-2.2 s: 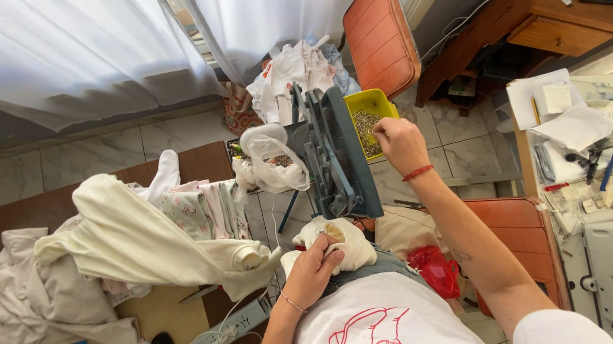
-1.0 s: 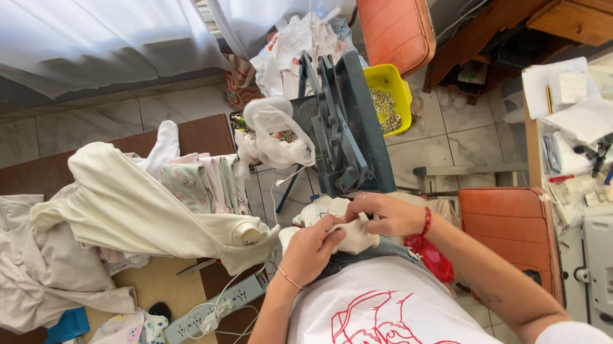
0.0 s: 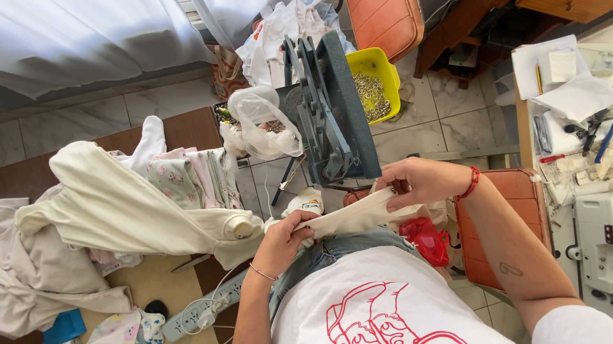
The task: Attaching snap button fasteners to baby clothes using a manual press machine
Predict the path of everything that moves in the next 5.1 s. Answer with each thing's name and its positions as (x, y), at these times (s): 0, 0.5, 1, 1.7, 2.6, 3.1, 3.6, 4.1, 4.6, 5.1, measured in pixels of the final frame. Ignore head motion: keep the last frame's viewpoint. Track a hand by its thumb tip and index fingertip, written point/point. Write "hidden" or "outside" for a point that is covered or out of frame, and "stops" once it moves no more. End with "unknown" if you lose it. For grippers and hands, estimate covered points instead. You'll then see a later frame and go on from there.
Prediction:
cream baby garment with small colorful print: (343, 218) (347, 218) (325, 212) (313, 200) (316, 197) (331, 223) (322, 215) (328, 210) (324, 207) (319, 210)
left hand: (314, 230)/(318, 218) (339, 217)/(333, 215) (318, 188)/(320, 194) (310, 174)/(308, 180) (315, 180)/(310, 184) (337, 215)/(337, 221) (338, 214)/(339, 218) (342, 212)/(342, 217) (340, 211)/(339, 218) (335, 211)/(336, 215)
right hand: (387, 209)/(382, 198) (360, 216)/(362, 207) (334, 181)/(334, 176) (328, 178)/(330, 174) (340, 173)/(339, 167) (351, 117)/(351, 118) (346, 120)/(348, 118) (332, 171)/(330, 160) (368, 101)/(367, 103) (352, 125)/(349, 116)

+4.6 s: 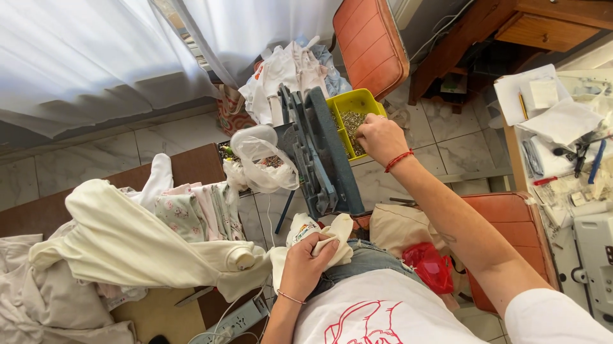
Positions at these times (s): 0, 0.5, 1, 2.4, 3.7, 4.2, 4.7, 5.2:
cream baby garment with small colorful print: (321, 239) (316, 242) (312, 242) (331, 245) (324, 226) (324, 228) (326, 242) (354, 236)
left hand: (335, 243)/(336, 248) (331, 243)/(333, 246) (332, 245)/(333, 249) (324, 249)/(320, 249) (307, 207)/(304, 212) (309, 206)/(306, 208) (293, 246)/(290, 239) (337, 257)/(354, 267)
right hand: (360, 136)/(360, 138) (345, 160)/(341, 152) (324, 201)/(315, 199) (338, 249)/(334, 238) (330, 198)/(331, 189) (322, 205)/(323, 196) (344, 238)/(343, 244) (355, 213)/(360, 216)

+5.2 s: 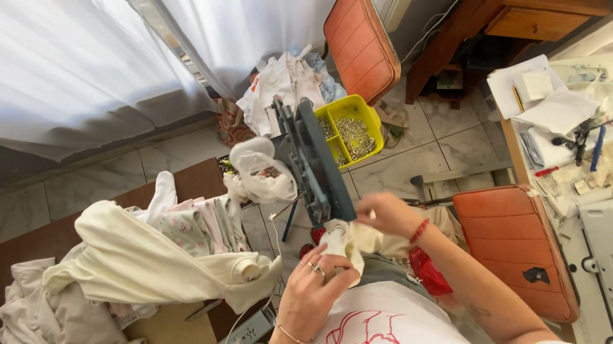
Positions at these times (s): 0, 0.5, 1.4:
cream baby garment with small colorful print: (347, 244) (324, 241) (321, 248)
left hand: (332, 265)/(349, 274) (327, 270)/(337, 278) (312, 271)/(329, 280)
right hand: (352, 218)/(357, 221) (325, 122)/(330, 125) (327, 221)/(333, 212)

